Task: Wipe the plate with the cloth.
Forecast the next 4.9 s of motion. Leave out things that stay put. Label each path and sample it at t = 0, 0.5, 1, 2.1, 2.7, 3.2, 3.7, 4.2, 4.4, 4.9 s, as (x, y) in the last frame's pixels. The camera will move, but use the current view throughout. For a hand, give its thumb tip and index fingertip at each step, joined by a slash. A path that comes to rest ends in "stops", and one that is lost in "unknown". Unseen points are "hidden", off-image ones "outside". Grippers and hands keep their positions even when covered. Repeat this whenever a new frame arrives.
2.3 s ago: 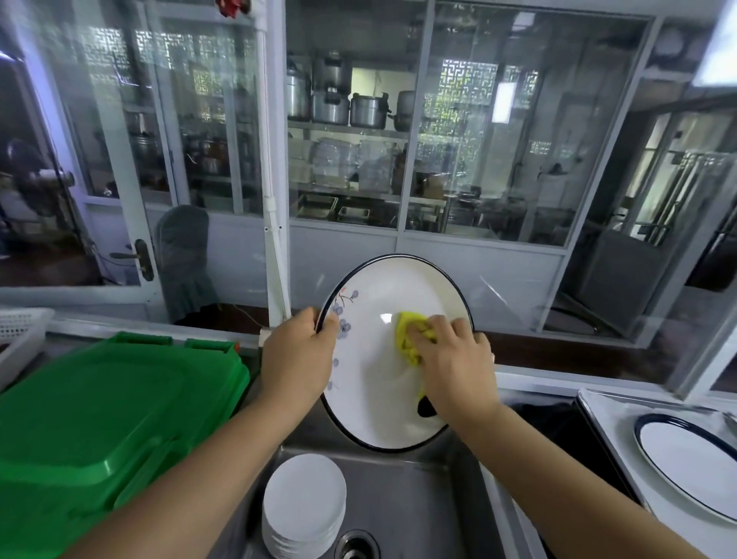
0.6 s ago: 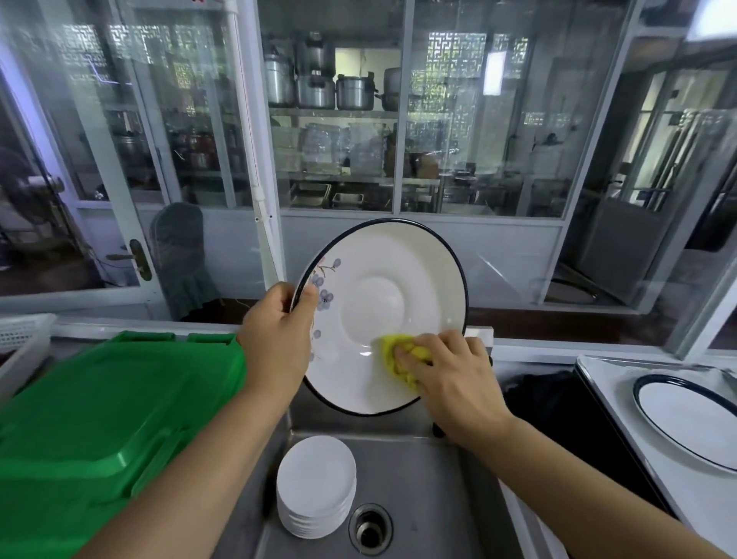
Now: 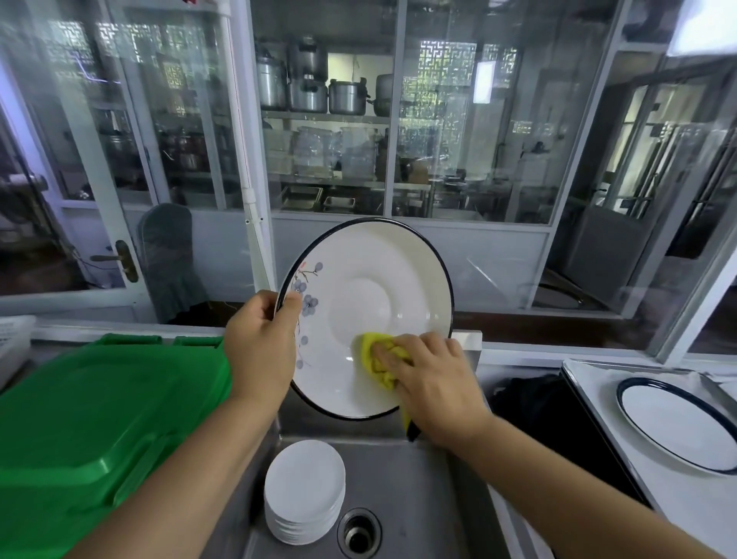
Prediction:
white floral deep plate with dark rim: (365, 318) (390, 346) (366, 348) (394, 300) (409, 262) (397, 289) (401, 268) (401, 269) (407, 241) (404, 257)
yellow cloth with black trim: (380, 357) (368, 271) (394, 326) (363, 361) (388, 330) (429, 357) (392, 354) (432, 345) (412, 336) (435, 337)
left hand: (295, 293)/(290, 316) (317, 312)/(313, 326) (300, 314)/(294, 332) (323, 282)/(322, 293) (384, 296)/(380, 273) (338, 279)/(339, 289) (358, 318)/(361, 278) (337, 252)/(350, 240) (372, 304)/(370, 268) (325, 297)/(330, 287)
right hand: (401, 379)/(381, 350) (380, 273)/(356, 265) (421, 378)/(390, 324) (366, 392)/(363, 356) (399, 328)/(386, 320) (436, 343)/(418, 334) (401, 347)/(386, 335) (441, 333)/(419, 326) (423, 328)/(403, 317) (448, 324)/(424, 318)

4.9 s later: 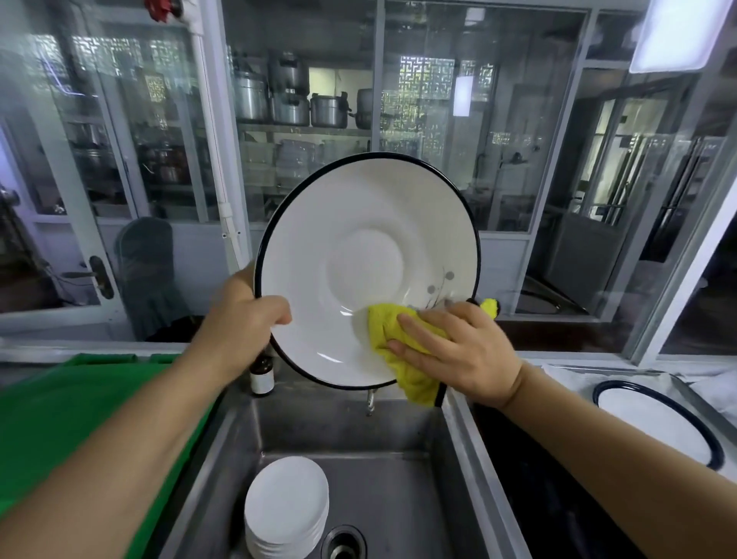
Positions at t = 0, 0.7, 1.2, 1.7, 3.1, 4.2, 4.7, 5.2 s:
white floral deep plate with dark rim: (367, 271) (367, 270) (362, 276) (361, 299) (351, 366) (344, 354) (344, 322) (353, 345)
yellow cloth with black trim: (402, 349) (369, 368) (388, 360) (400, 369) (377, 323) (413, 335) (437, 382) (382, 281)
left hand: (287, 313)/(293, 302) (309, 338)/(308, 312) (314, 312)/(306, 280) (284, 346)/(297, 319) (335, 358)/(337, 338) (327, 361)/(325, 331) (283, 355)/(301, 305) (330, 342)/(326, 307)
right hand: (414, 335)/(391, 330) (382, 358)/(358, 348) (397, 349)/(376, 340) (404, 358)/(388, 350) (359, 359)/(375, 306) (406, 278)/(399, 259) (418, 337)/(424, 300) (385, 300)/(380, 255)

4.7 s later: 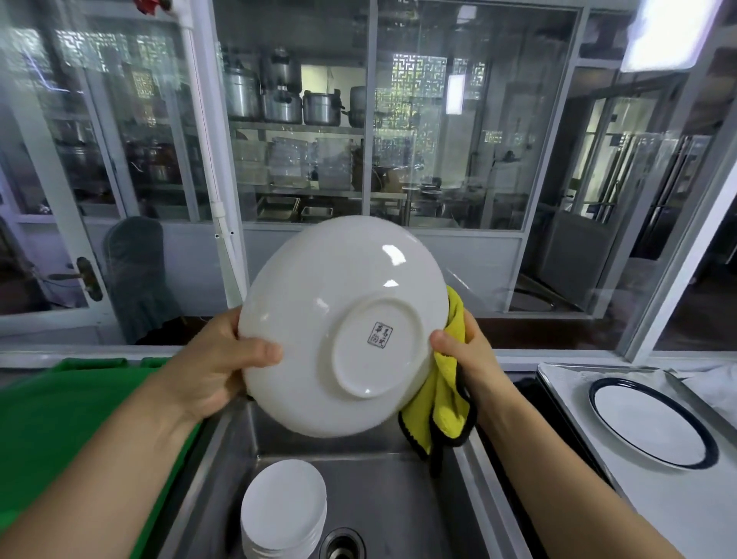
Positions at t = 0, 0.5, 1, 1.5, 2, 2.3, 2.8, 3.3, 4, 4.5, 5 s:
white floral deep plate with dark rim: (346, 326) (355, 350) (343, 325) (336, 324) (336, 335) (335, 333) (335, 324) (339, 321) (343, 308) (358, 329) (340, 348)
yellow cloth with black trim: (441, 386) (384, 283) (420, 365) (397, 356) (374, 317) (342, 347) (339, 319) (383, 332) (420, 340) (427, 300) (407, 317)
left hand: (284, 364)/(301, 310) (331, 348)/(326, 311) (313, 333)/(308, 289) (307, 318)/(297, 287) (318, 309)/(310, 294) (313, 285)/(304, 289) (312, 285)/(305, 288) (289, 293)/(298, 304) (290, 303)/(296, 291) (337, 346)/(336, 311) (343, 356)/(343, 321)
right hand: (422, 342)/(425, 302) (388, 303)/(382, 257) (427, 322)/(434, 287) (412, 364)/(390, 341) (385, 323)/(367, 302) (359, 363)/(336, 334) (335, 331)/(322, 300) (383, 336)/(375, 308) (424, 309)/(423, 276) (432, 247)/(417, 216) (402, 248)/(378, 248)

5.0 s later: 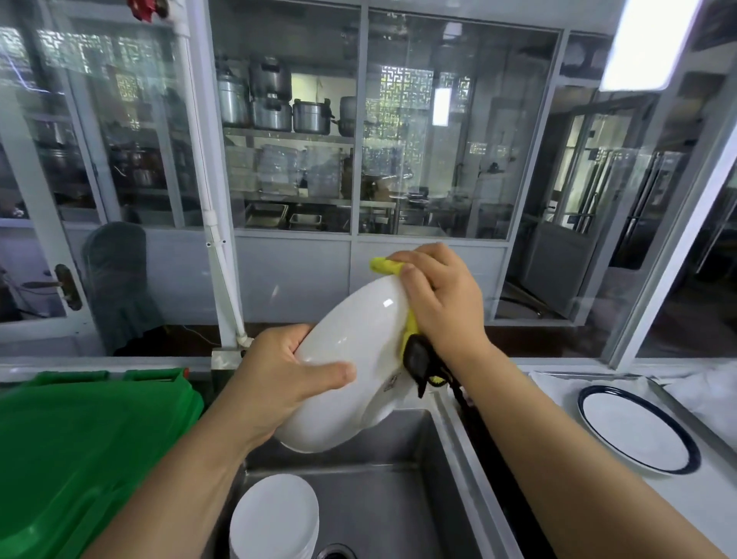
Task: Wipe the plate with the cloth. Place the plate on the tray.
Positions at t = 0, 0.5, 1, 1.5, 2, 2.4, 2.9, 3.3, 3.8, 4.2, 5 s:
white floral deep plate with dark rim: (349, 364) (317, 354) (384, 351) (595, 400) (651, 407) (642, 415) (639, 418) (641, 419) (643, 420) (621, 413) (621, 413)
yellow cloth with black trim: (412, 331) (382, 407) (418, 448) (692, 477) outside outside outside outside (734, 512) (603, 451) (347, 528)
left hand: (353, 373)/(350, 337) (268, 357)/(270, 328) (355, 336)/(347, 321) (622, 397)/(615, 383) (685, 430)/(676, 424) (644, 456)/(659, 447) (649, 441)/(651, 450) (685, 460)/(650, 456) (667, 475)/(650, 454) (522, 461)/(520, 455) (244, 553)/outside
right hand: (408, 263)/(383, 262) (403, 342)/(401, 317) (425, 424)/(441, 372) (690, 452)/(702, 414) outside outside outside outside (736, 492)/outside (593, 431)/(595, 402) (343, 509)/(343, 483)

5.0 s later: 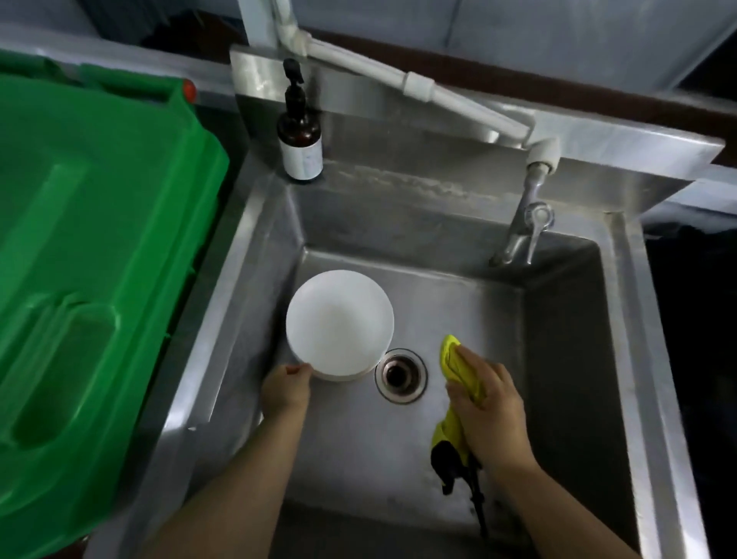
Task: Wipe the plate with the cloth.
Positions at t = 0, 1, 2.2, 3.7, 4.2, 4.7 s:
yellow cloth with black trim: (454, 413) (477, 415) outside hidden hidden hidden
small plain white plate: (340, 322) (346, 322) outside hidden hidden hidden
left hand: (306, 365)/(304, 374) (320, 345)/(318, 339) unknown
right hand: (451, 383)/(455, 346) (475, 388)/(483, 353) outside unknown

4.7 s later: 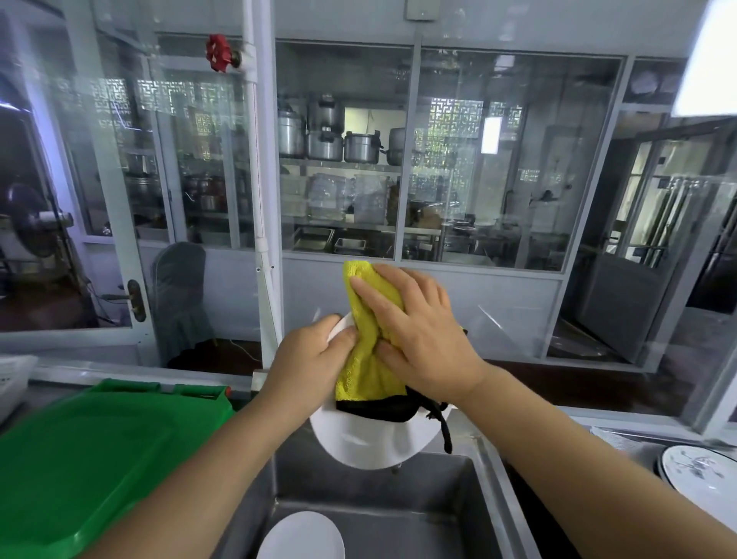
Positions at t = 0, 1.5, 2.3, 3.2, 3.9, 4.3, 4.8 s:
yellow cloth with black trim: (368, 348) (445, 390) (435, 408) (397, 404) (400, 395) (447, 353) (406, 410)
small plain white plate: (378, 398) (379, 377) (390, 349) (390, 359) (396, 353) (411, 375) (402, 354)
left hand: (351, 323)/(354, 346) (370, 327)/(370, 324) (332, 303)/(347, 316) (333, 325)/(346, 328) (319, 299)/(347, 323) (334, 308)/(354, 333) (324, 304)/(353, 322)
right hand: (377, 332)/(359, 278) (428, 351)/(429, 350) (446, 368)/(455, 358) (377, 434)/(387, 366) (369, 421)/(359, 363) (404, 364)/(408, 304) (366, 442)/(350, 385)

